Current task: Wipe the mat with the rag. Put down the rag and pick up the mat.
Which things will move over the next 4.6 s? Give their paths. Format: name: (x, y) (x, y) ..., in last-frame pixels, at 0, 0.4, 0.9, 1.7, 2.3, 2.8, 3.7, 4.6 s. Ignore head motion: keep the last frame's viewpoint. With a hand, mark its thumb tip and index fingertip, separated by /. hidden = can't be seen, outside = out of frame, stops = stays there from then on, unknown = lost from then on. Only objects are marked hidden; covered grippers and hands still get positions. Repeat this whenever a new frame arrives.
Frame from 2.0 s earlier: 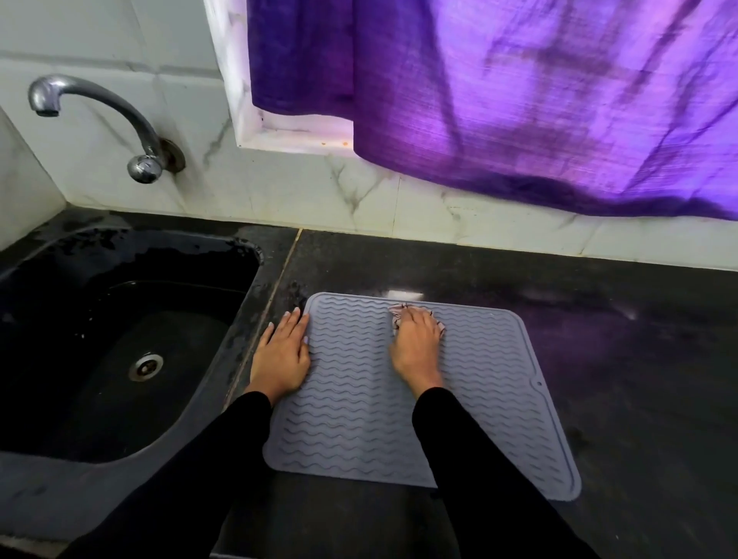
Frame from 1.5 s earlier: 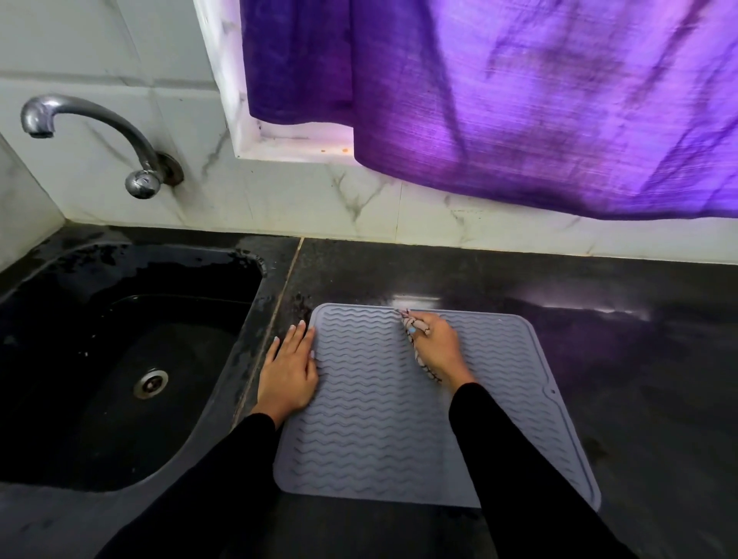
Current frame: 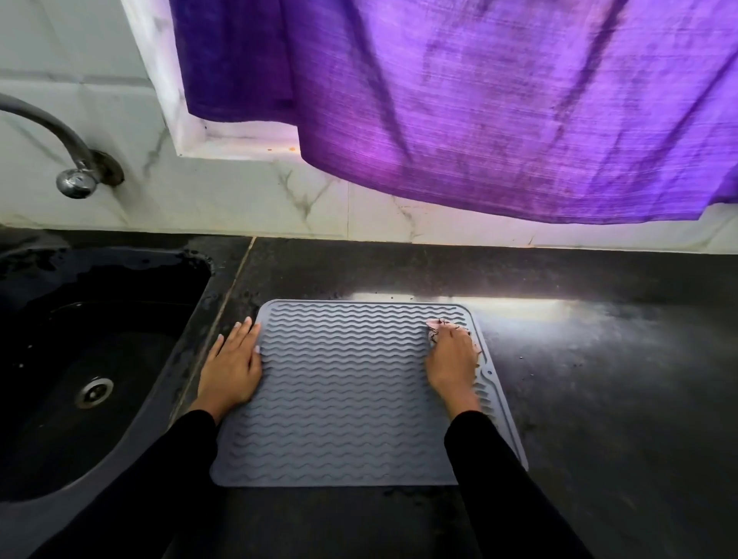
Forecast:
checkered rag: (449, 339) (454, 348) (464, 362) (486, 406) (487, 413) (339, 395) (280, 382) (192, 358)
left hand: (256, 349)/(254, 326) (256, 348)/(255, 324) (253, 348)/(254, 322) (251, 352)/(253, 325) (248, 357)/(250, 330) (247, 363)/(248, 335) (232, 372)/(247, 336) (211, 340)/(214, 332)
right hand: (438, 346)/(442, 329) (444, 325)/(441, 316) (457, 373)/(457, 347) (478, 419)/(475, 390) (486, 381)/(482, 363) (334, 413)/(333, 388) (279, 404)/(277, 383) (241, 330)/(219, 321)

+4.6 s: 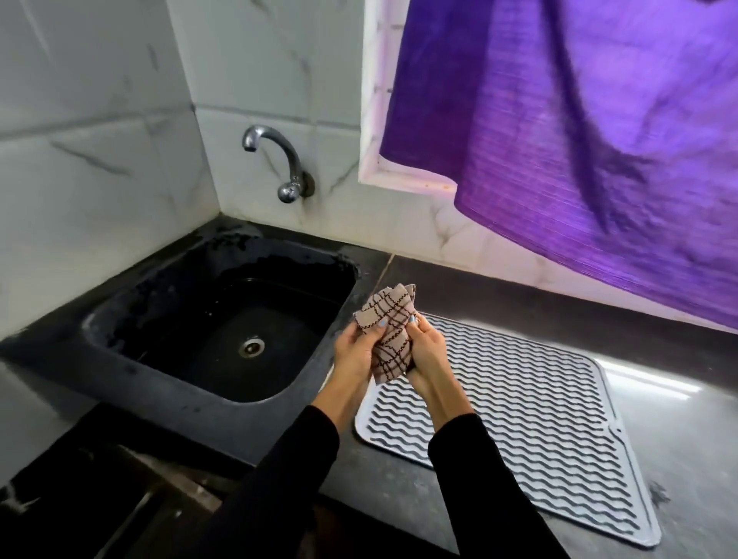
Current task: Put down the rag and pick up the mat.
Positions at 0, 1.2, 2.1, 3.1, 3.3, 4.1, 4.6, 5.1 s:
checkered rag: (389, 328) (223, 231) (219, 211) (225, 218) stops
gray silicone drying mat: (507, 413) (507, 413) (507, 413) (507, 413) (507, 413) (500, 396) (440, 284) (408, 296)
left hand: (386, 323)/(385, 318) (217, 230)/(213, 230) (212, 219)/(209, 207) (390, 311)/(382, 312) (400, 347)/(388, 358) (397, 332)/(401, 335) (391, 332)/(381, 327) (408, 344)/(378, 340)
right hand: (405, 322)/(390, 311) (226, 229)/(236, 225) (226, 213)/(233, 210) (485, 324)/(488, 322) (576, 394)/(588, 391) (622, 367)/(621, 359) (490, 225)/(491, 217) (437, 243)/(430, 242)

